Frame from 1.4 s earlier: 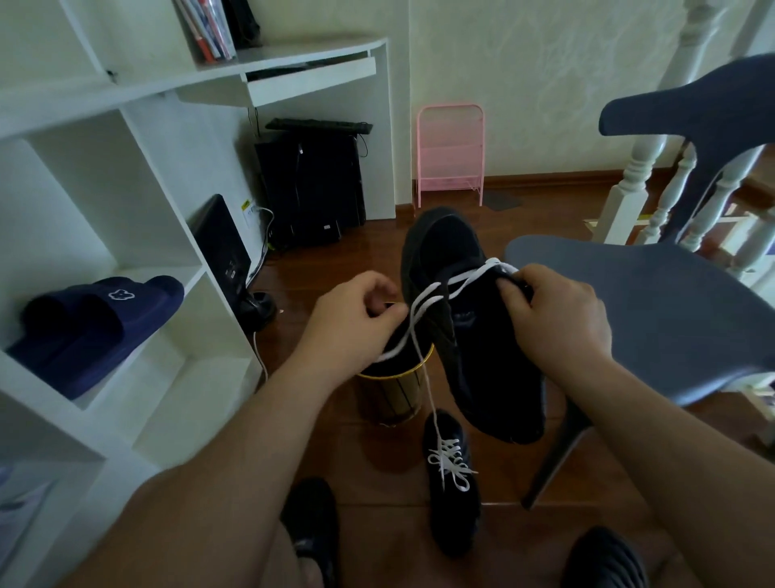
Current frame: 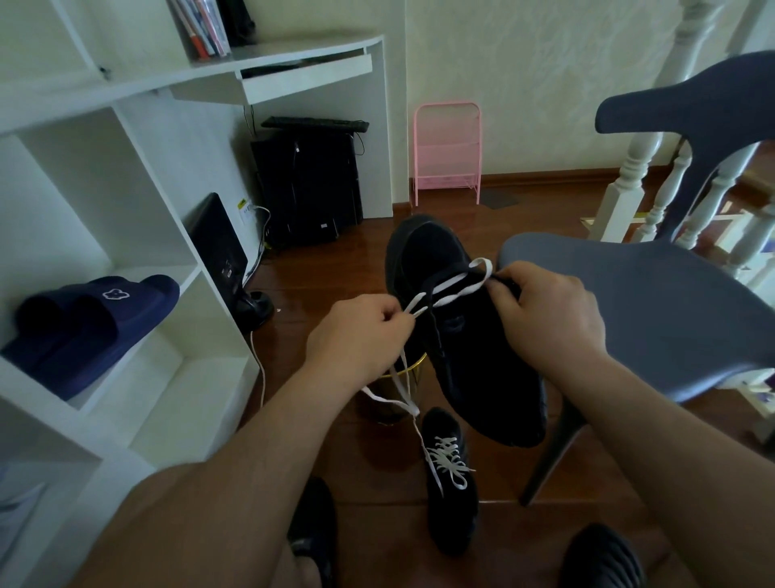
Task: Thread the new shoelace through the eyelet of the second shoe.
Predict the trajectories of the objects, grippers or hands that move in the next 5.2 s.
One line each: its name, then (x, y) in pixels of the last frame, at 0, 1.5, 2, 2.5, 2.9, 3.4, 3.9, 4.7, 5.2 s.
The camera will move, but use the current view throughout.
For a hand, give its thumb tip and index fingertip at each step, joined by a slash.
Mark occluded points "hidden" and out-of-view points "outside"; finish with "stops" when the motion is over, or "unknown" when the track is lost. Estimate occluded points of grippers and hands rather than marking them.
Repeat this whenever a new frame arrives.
black shoe: (466, 330) (467, 390) (450, 393) (451, 399) (449, 392) (448, 331) (429, 331) (430, 332) (418, 326)
white shoelace: (430, 298) (373, 412) (380, 429) (395, 435) (385, 438) (443, 273) (443, 279) (438, 276) (441, 288)
left hand: (405, 312)/(403, 333) (426, 287)/(432, 290) (438, 317)/(442, 315) (446, 325)/(430, 311) (448, 331)/(435, 303) (411, 305)/(402, 318) (389, 292)/(379, 309) (391, 288)/(382, 306) (380, 284)/(370, 305)
right hand: (495, 275)/(500, 292) (474, 318)/(457, 327) (463, 323)/(454, 331) (448, 330)/(428, 313) (454, 329)/(437, 312) (477, 283)/(476, 281) (544, 270)/(526, 254) (489, 308)/(478, 314) (506, 356)/(524, 365)

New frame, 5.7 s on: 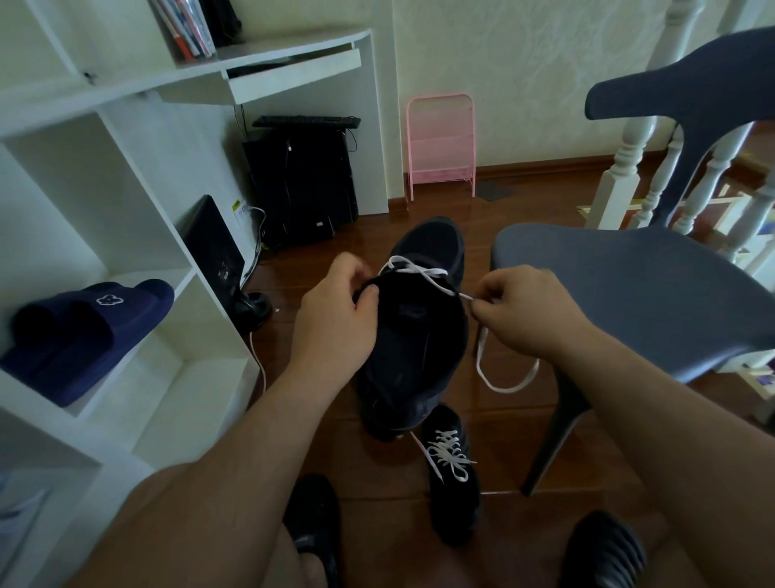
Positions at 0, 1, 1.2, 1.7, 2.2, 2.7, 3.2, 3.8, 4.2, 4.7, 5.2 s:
black shoe: (414, 327) (432, 327) (443, 310) (425, 287) (429, 284) (440, 279) (421, 329) (426, 346) (437, 367) (451, 374) (450, 376)
white shoelace: (430, 278) (437, 271) (447, 259) (433, 243) (439, 238) (462, 245) (474, 297) (459, 273) (538, 394) (557, 383) (537, 393)
left hand: (371, 281)/(371, 285) (410, 310)/(413, 289) (420, 313)/(422, 297) (398, 302)/(392, 263) (379, 296)/(405, 284) (404, 284)/(412, 295) (375, 302)/(405, 296) (386, 315)/(393, 277) (406, 326)/(415, 294) (419, 333)/(435, 305) (419, 333)/(435, 303)
right hand: (476, 299)/(477, 312) (460, 308)/(476, 333) (480, 299)/(492, 322) (461, 292)/(476, 309) (466, 292)/(477, 309) (453, 305)/(472, 332) (487, 265)/(461, 271) (467, 269)/(455, 263) (454, 293)/(454, 300) (451, 293)/(463, 302) (442, 289)/(449, 266)

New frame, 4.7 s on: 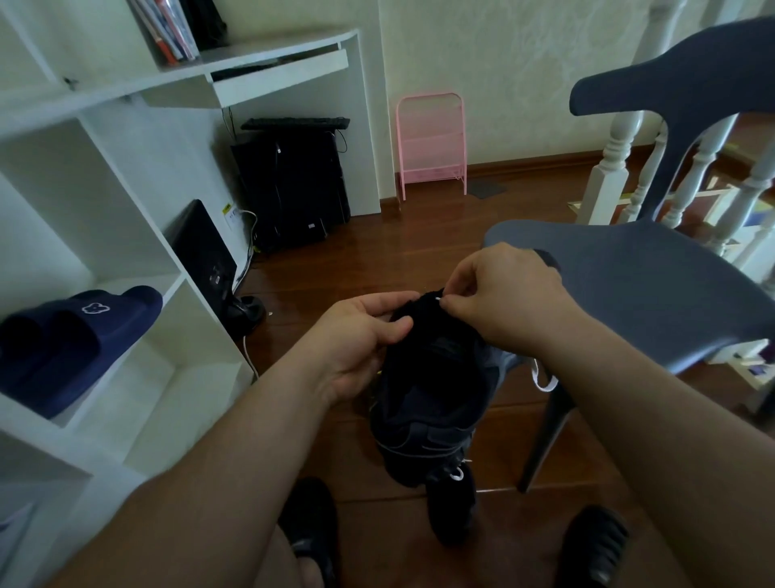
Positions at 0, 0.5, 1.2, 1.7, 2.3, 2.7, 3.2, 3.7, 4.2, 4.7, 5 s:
black shoe: (438, 373) (438, 376) (417, 328) (429, 313) (431, 304) (457, 285) (446, 293) (443, 309) (433, 348) (416, 338) (417, 328)
white shoelace: (542, 381) (524, 391) (423, 270) (414, 275) (420, 271) (437, 251) (430, 262) (426, 264) (430, 285) (422, 276) (426, 269)
left hand: (406, 334)/(421, 305) (406, 334)/(421, 303) (379, 314)/(370, 262) (356, 272)/(348, 258) (397, 288)/(394, 306) (359, 306)/(360, 302) (370, 286)/(370, 301) (446, 360)/(427, 307) (424, 309)/(429, 284) (386, 283)/(404, 267) (395, 305)/(417, 268)
right hand: (436, 292)/(448, 302) (428, 289)/(434, 266) (445, 311)/(476, 312) (469, 274)/(490, 310) (471, 267)/(486, 305) (505, 253)/(513, 293) (494, 254)/(502, 293) (473, 266)/(492, 306) (462, 306)/(429, 294) (438, 329)/(456, 318) (436, 326)/(455, 317)

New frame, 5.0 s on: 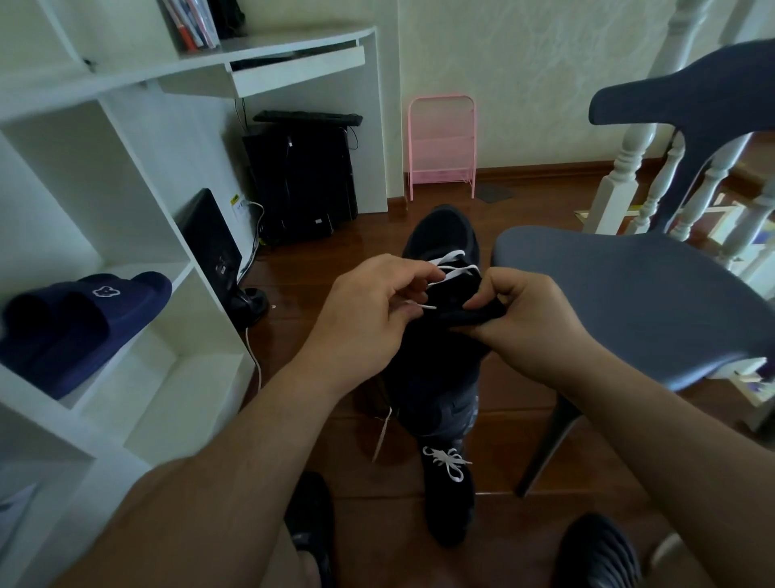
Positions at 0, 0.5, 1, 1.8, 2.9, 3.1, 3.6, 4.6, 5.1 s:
black shoe: (436, 327) (438, 325) (439, 334) (444, 341) (442, 361) (451, 357) (465, 364) (482, 382) (472, 323)
white shoelace: (448, 269) (441, 267) (444, 262) (431, 262) (430, 295) (415, 326) (421, 353) (383, 465) (448, 286)
left hand: (415, 303)/(440, 267) (436, 301)/(439, 246) (435, 308)/(455, 270) (436, 313)/(461, 279) (409, 275)/(434, 284) (415, 270)/(441, 262) (442, 296)/(456, 286) (459, 310)/(451, 309) (479, 339)/(422, 292)
right hand: (454, 326)/(475, 318) (459, 325)/(472, 318) (461, 328)/(468, 324) (462, 331)/(467, 331) (479, 333)/(463, 321) (479, 321)/(459, 314) (485, 310)/(466, 314) (466, 308)/(450, 304) (514, 286)/(496, 274)

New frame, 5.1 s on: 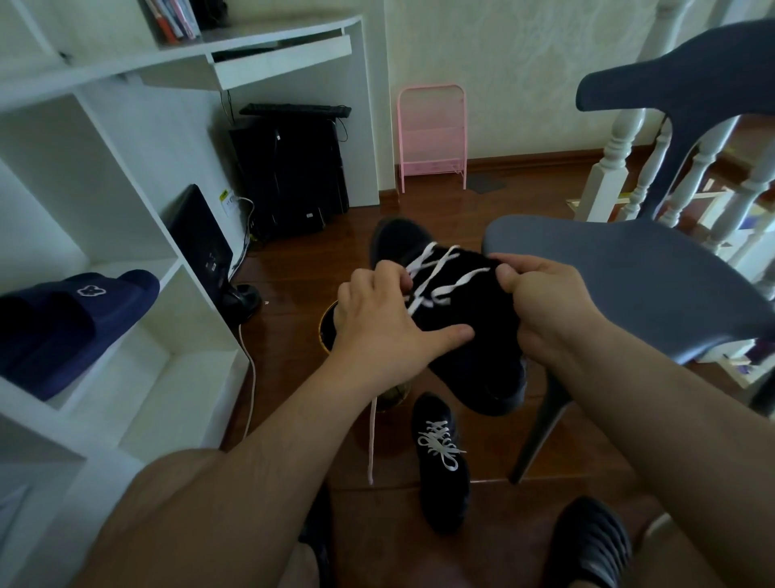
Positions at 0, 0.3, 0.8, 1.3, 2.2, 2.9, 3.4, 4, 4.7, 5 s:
black shoe: (460, 313) (449, 306) (425, 293) (407, 298) (386, 298) (436, 352) (454, 366) (455, 361) (452, 360) (447, 359)
white shoelace: (436, 276) (425, 266) (421, 249) (413, 257) (405, 245) (477, 296) (441, 301) (446, 285) (452, 265) (438, 256)
left hand: (467, 328)/(409, 283) (415, 297)/(380, 283) (378, 268)/(339, 252) (365, 261)/(350, 263) (347, 259)/(348, 243) (420, 301)/(421, 295) (430, 315)/(440, 304) (433, 304)/(435, 291) (434, 315)/(429, 271) (434, 307)/(432, 273)
right hand: (501, 275)/(483, 262) (498, 276)/(478, 255) (545, 240)/(551, 224) (454, 289)/(457, 318) (528, 238)/(528, 268) (458, 267)/(473, 266) (445, 292)/(441, 301) (445, 294)/(447, 312) (432, 290)/(445, 268) (432, 285)/(442, 264)

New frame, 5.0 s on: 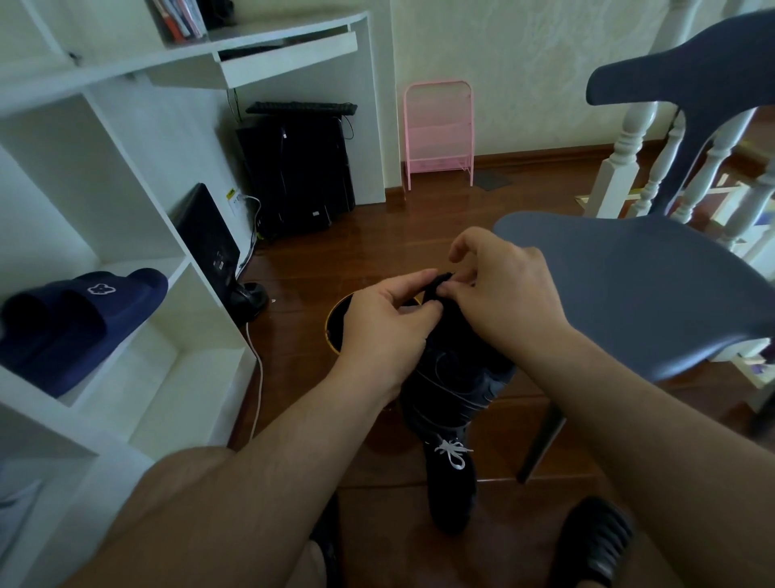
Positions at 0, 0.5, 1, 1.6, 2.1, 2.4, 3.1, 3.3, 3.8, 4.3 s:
black shoe: (454, 358) (411, 293) (456, 270) (465, 270) (450, 318) (456, 300) (456, 293) (476, 283) (469, 350) (480, 368)
white shoelace: (445, 253) (420, 238) (434, 231) (447, 235) (432, 264) (434, 260) (447, 254) (469, 244) (435, 298) (449, 331)
left hand: (441, 305)/(439, 271) (383, 271)/(349, 231) (306, 233)/(307, 227) (407, 255)/(413, 299) (402, 275)/(414, 298) (417, 287)/(422, 314) (379, 289)/(417, 319) (344, 281)/(355, 281) (431, 284)/(439, 290) (453, 294)/(464, 295)
right hand: (439, 283)/(449, 261) (453, 264)/(483, 284) (510, 233)/(515, 262) (519, 230)/(530, 257) (474, 269)/(470, 275) (484, 263)/(454, 279) (503, 248)/(482, 251) (528, 237)/(507, 248) (448, 291)/(434, 267) (458, 295)/(448, 296)

